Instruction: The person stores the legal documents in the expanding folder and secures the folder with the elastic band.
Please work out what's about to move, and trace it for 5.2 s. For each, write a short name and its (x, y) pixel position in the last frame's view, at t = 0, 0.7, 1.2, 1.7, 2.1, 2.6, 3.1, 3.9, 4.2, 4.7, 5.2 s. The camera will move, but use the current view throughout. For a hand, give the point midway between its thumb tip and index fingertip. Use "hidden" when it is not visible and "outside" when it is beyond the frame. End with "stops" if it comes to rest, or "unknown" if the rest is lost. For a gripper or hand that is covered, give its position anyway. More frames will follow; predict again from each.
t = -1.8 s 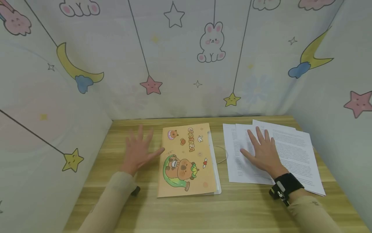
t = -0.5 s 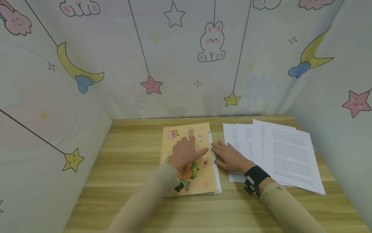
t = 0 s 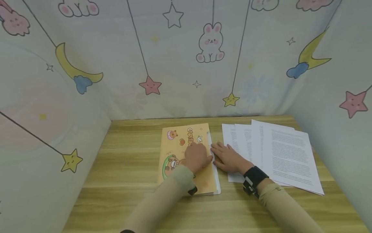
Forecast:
left hand: (202, 154) (204, 154) (207, 154) (207, 149) (202, 147) (197, 144) (195, 140) (186, 132) (183, 131) stops
right hand: (208, 154) (209, 154) (210, 155) (210, 155) (210, 155) (209, 155) (211, 154) (213, 153) (213, 153) (216, 149) (244, 142)

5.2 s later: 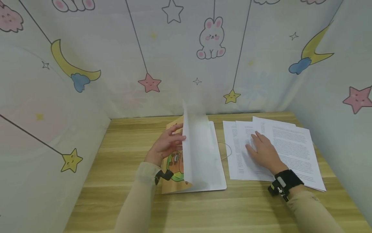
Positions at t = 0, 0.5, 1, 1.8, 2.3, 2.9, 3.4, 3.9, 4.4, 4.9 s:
white printed document set: (292, 155) (292, 155) (292, 155) (296, 156) (300, 156) (300, 156) (297, 153) (292, 144) (284, 137) (272, 129)
right hand: (245, 139) (281, 145) (299, 156) (306, 165) (313, 165) (320, 163) (319, 159) (313, 151) (304, 141) (290, 132)

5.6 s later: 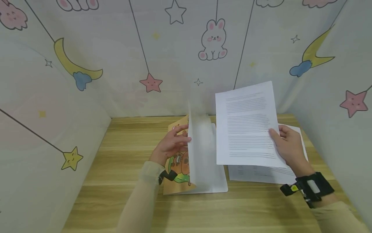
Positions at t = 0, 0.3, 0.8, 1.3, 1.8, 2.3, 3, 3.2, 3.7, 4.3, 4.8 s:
white printed document set: (248, 127) (237, 128) (226, 135) (224, 140) (220, 141) (215, 143) (213, 144) stops
right hand: (266, 127) (254, 127) (244, 132) (240, 134) (234, 134) (229, 135) (226, 136) stops

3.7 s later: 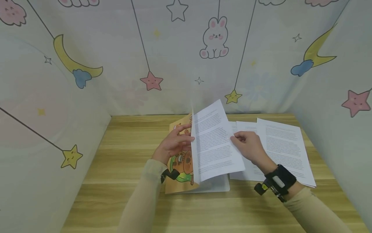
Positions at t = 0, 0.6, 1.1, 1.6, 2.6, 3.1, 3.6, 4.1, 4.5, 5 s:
white printed document set: (212, 142) (210, 142) (211, 142) (209, 143) (208, 146) stops
right hand: (227, 137) (224, 137) (225, 137) (219, 138) (214, 140) (214, 142) (212, 142) (209, 144) (209, 144) (210, 141)

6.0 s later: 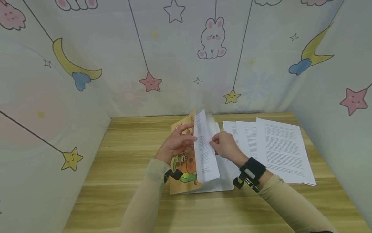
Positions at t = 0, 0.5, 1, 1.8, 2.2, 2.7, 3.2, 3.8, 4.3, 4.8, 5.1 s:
right hand: (206, 142) (207, 142) (214, 137) (239, 134) (255, 137) (279, 144) (293, 154) (294, 158) (294, 158) (291, 157) (291, 156)

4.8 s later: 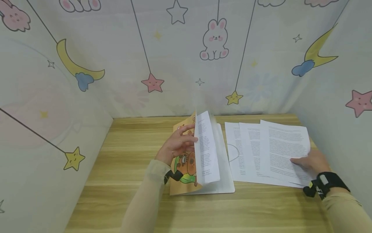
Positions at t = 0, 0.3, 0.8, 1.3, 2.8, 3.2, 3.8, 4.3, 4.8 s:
white printed document set: (287, 152) (287, 152) (287, 153) (286, 153) (271, 136) (265, 132) (254, 131) (248, 133) (242, 138)
right hand: (294, 159) (294, 158) (301, 158) (303, 159) (288, 143) (282, 139) (271, 136) (264, 137) (260, 139)

